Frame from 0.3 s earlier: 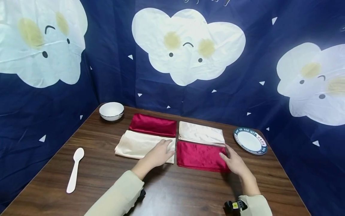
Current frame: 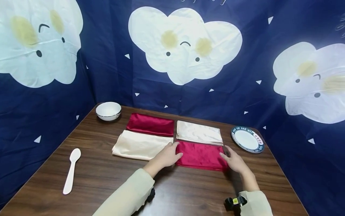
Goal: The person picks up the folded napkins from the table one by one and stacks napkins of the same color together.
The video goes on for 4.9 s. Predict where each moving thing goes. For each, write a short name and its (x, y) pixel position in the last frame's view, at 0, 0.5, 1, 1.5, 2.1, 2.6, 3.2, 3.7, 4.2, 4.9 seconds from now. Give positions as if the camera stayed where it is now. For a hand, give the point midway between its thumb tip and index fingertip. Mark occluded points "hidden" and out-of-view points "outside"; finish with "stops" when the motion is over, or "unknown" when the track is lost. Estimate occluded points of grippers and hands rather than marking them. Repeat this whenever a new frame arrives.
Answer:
folded red satin napkin: (201, 155) (201, 155) (202, 156) (203, 158) (203, 156) (199, 147) (175, 130) (159, 122) (153, 122) (151, 124)
left hand: (176, 148) (175, 149) (178, 151) (181, 152) (179, 148) (173, 142) (151, 124) (134, 115) (128, 116) (127, 118)
right hand: (219, 151) (218, 153) (216, 155) (217, 155) (217, 153) (215, 143) (192, 129) (174, 121) (167, 122) (166, 124)

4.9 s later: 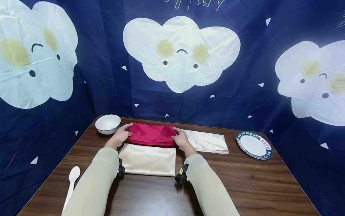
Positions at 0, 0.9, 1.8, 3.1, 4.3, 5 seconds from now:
folded cream satin napkin: (148, 160) (148, 160) (146, 160) (151, 158) (194, 140) (204, 139)
left hand: (127, 130) (121, 136) (116, 153) (123, 155) (168, 134) (181, 134)
right hand: (167, 133) (168, 137) (166, 159) (169, 156) (210, 137) (221, 137)

